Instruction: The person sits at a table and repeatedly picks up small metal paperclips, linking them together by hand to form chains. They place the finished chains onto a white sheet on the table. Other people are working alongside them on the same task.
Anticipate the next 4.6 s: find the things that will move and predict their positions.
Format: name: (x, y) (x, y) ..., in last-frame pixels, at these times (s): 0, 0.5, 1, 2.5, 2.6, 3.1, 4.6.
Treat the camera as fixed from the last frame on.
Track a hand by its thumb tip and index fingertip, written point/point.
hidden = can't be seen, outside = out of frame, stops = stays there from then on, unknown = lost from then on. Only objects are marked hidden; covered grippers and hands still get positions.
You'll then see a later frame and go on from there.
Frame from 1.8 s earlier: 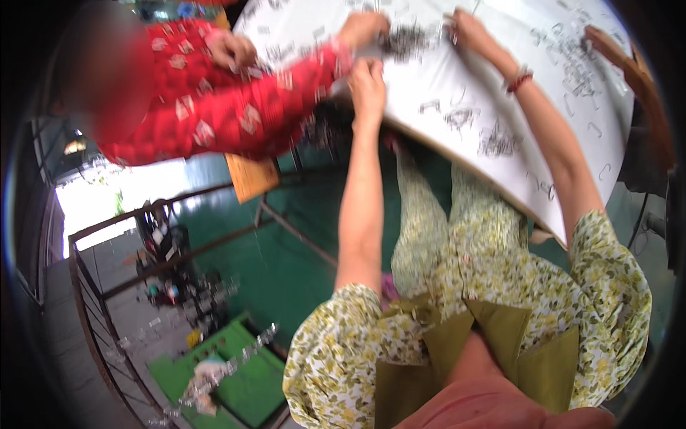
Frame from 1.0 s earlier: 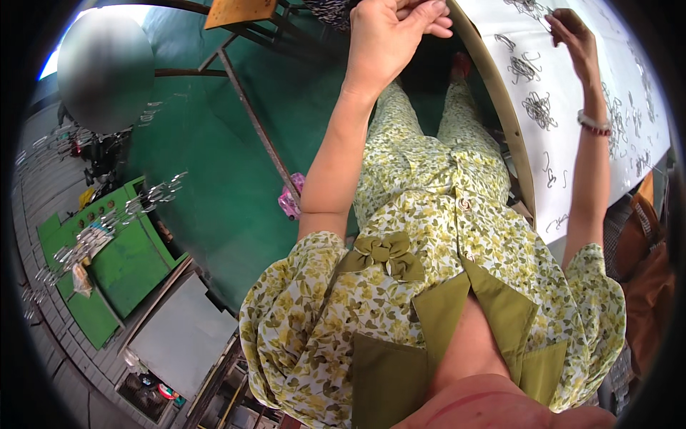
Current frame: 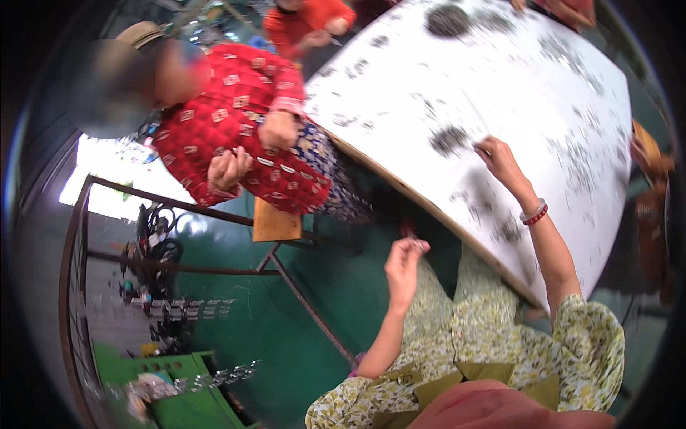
short chain of metal hooks and clips: (419, 246) (422, 245) (441, 239) (461, 224) (461, 217) (448, 228) (458, 230)
left hand: (417, 247)/(419, 243) (422, 249)/(421, 246) (440, 250)/(436, 246) (443, 213)/(440, 205) (446, 216)/(442, 208) (436, 219)/(437, 214) (433, 223)/(431, 213)
right hand: (478, 152)/(477, 148) (490, 145)/(482, 138) (448, 234)/(439, 218) (469, 223)/(466, 214) (468, 221)/(466, 212) (470, 199)/(468, 174) (461, 237)/(457, 225)

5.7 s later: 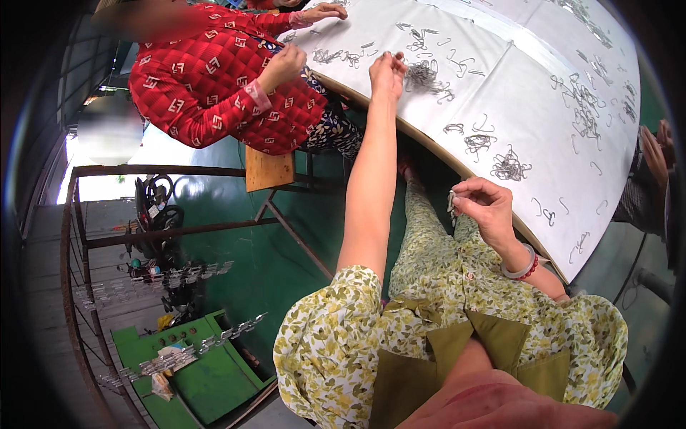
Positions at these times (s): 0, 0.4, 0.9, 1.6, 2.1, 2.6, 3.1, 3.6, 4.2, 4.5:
short chain of metal hooks and clips: (452, 205) (444, 193) (442, 205) (452, 204) (446, 197) (455, 170) (434, 186) (423, 193) (431, 190) (434, 191)
left hand: (385, 53)/(390, 55) (399, 33)/(400, 32) (440, 100)/(441, 97) (452, 106)/(448, 103) (428, 96)/(425, 94) (446, 175)/(445, 170) (429, 173)/(428, 169) (418, 190)/(417, 186) (425, 183)/(425, 178) (421, 192)/(420, 186)
right hand: (456, 200)/(454, 190) (451, 202)/(447, 193) (448, 208)/(444, 201) (454, 214)/(451, 206) (453, 201)/(449, 193) (462, 169)/(458, 159) (457, 109)/(454, 101) (451, 98)/(459, 98) (527, 149)/(528, 147) (500, 101)/(496, 96)

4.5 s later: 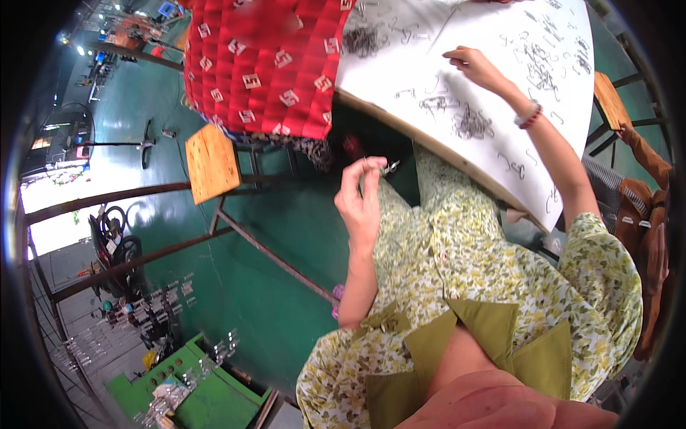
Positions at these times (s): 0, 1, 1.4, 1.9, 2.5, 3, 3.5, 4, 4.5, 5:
short chain of metal hooks and clips: (389, 167) (406, 170) (406, 160) (408, 179) (404, 172) (408, 165) (410, 157) (393, 154) (393, 154) (386, 180)
handful of flat metal clips: hidden hidden hidden hidden hidden hidden hidden outside outside (438, 5)
left hand: (373, 170)/(372, 164) (399, 163)/(400, 159) (385, 162)/(380, 152) (376, 52)/(376, 48) (350, 50)/(351, 50) (377, 114)/(382, 112) (399, 148)/(402, 146) (400, 166)/(401, 163) (399, 167)/(400, 164) (378, 179)/(378, 175)
right hand: (453, 61)/(447, 57) (413, 149)/(402, 135) (412, 163)/(406, 152) (415, 184)/(409, 176) (412, 174)/(405, 164) (416, 165)/(410, 154) (420, 159)/(413, 146) (395, 8)/outside outside (446, 9)/(439, 8)

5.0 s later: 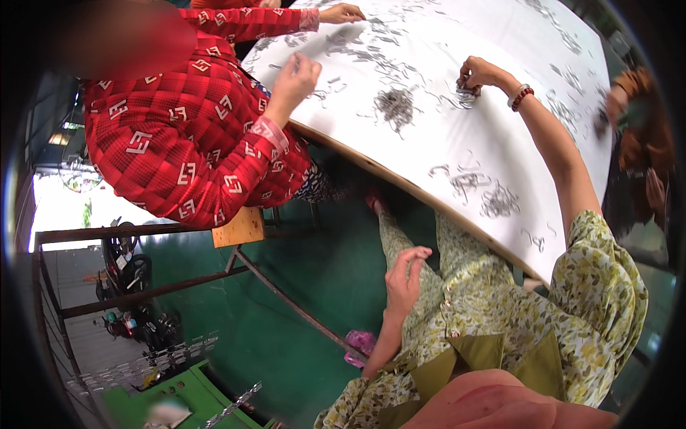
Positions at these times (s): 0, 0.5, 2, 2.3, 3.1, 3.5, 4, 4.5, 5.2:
short chain of metal hooks and clips: (427, 255) (432, 259) (446, 248) (455, 260) (451, 234) (434, 230) (442, 229) (444, 247) (449, 242)
handful of flat metal clips: (467, 89) (470, 119) stops
left hand: (420, 255)/(421, 251) (424, 267)/(425, 264) (439, 257)/(436, 251) (445, 198)/(443, 193) (451, 167)/(449, 157) (430, 227)/(429, 222) (433, 229)/(430, 224) (440, 240)/(439, 237) (450, 169)/(451, 162)
right hand: (469, 84)/(462, 81) (500, 96)/(490, 90) (461, 255)/(454, 243) (462, 264)/(458, 256) (458, 230)/(457, 225) (441, 222)/(437, 210) (480, 144)/(474, 135) (464, 200)/(451, 179) (456, 251)/(450, 242)

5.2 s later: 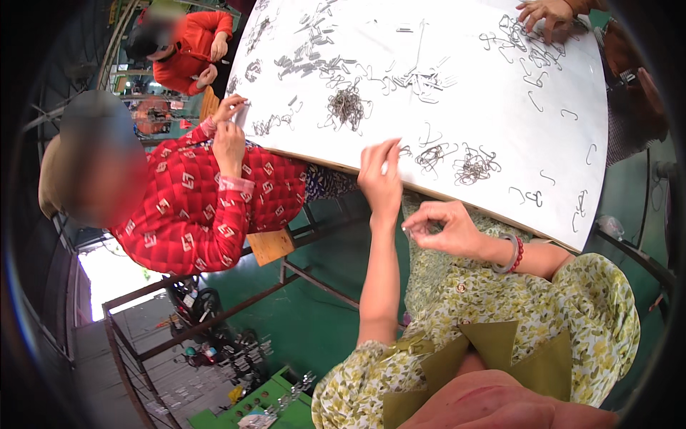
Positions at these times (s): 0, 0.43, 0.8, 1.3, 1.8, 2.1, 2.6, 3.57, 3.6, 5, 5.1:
short chain of metal hooks and clips: (406, 228) (409, 239) (405, 212) (407, 205) (401, 216) (401, 220) (401, 217) (412, 253) (410, 255) (403, 245) (403, 248)
left hand: (396, 149)/(396, 140) (424, 77)/(422, 75) (379, 137)/(384, 135) (396, 199)/(391, 188) (402, 217)/(402, 215) (402, 224)/(403, 222) (402, 231)/(400, 227) (406, 151)/(405, 148) (412, 137)/(411, 134) (406, 92)/(406, 90) (388, 89)/(386, 86)
right hand: (418, 237)/(407, 228) (420, 245)/(409, 235) (415, 212)/(405, 202) (413, 196)/(406, 185) (431, 103)/(425, 94) (440, 92)/(424, 86) (405, 213)/(394, 205) (424, 256)/(412, 249) (424, 258)/(413, 252) (416, 249)/(405, 243) (413, 252)/(400, 246)

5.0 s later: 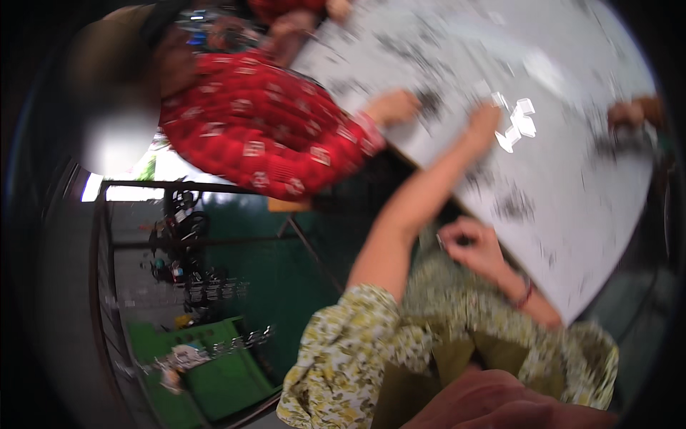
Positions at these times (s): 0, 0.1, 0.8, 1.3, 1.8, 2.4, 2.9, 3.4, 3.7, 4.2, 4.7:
short chain of metal hooks and clips: (439, 240) (440, 243) (447, 205) (441, 210) (429, 215) (445, 213) (439, 225) (446, 235) (444, 232) (440, 208) (432, 219)
left hand: (488, 120)/(488, 118) (476, 110)/(475, 107) (437, 201)/(438, 195) (433, 196)/(434, 194) (426, 201)/(427, 198) (441, 217)/(441, 215) (433, 233)/(431, 222) (491, 133)/(494, 130) (469, 123)/(469, 121) (432, 208)/(432, 206) (422, 209)/(422, 204)
right hand: (449, 249)/(443, 239) (446, 250)/(439, 240) (454, 204)/(451, 193) (483, 161)/(479, 148) (514, 130)/(504, 119) (453, 209)/(446, 194) (449, 229)/(443, 218) (451, 244)/(447, 232) (447, 232)/(444, 223) (447, 209)/(442, 198) (454, 194)/(446, 184)

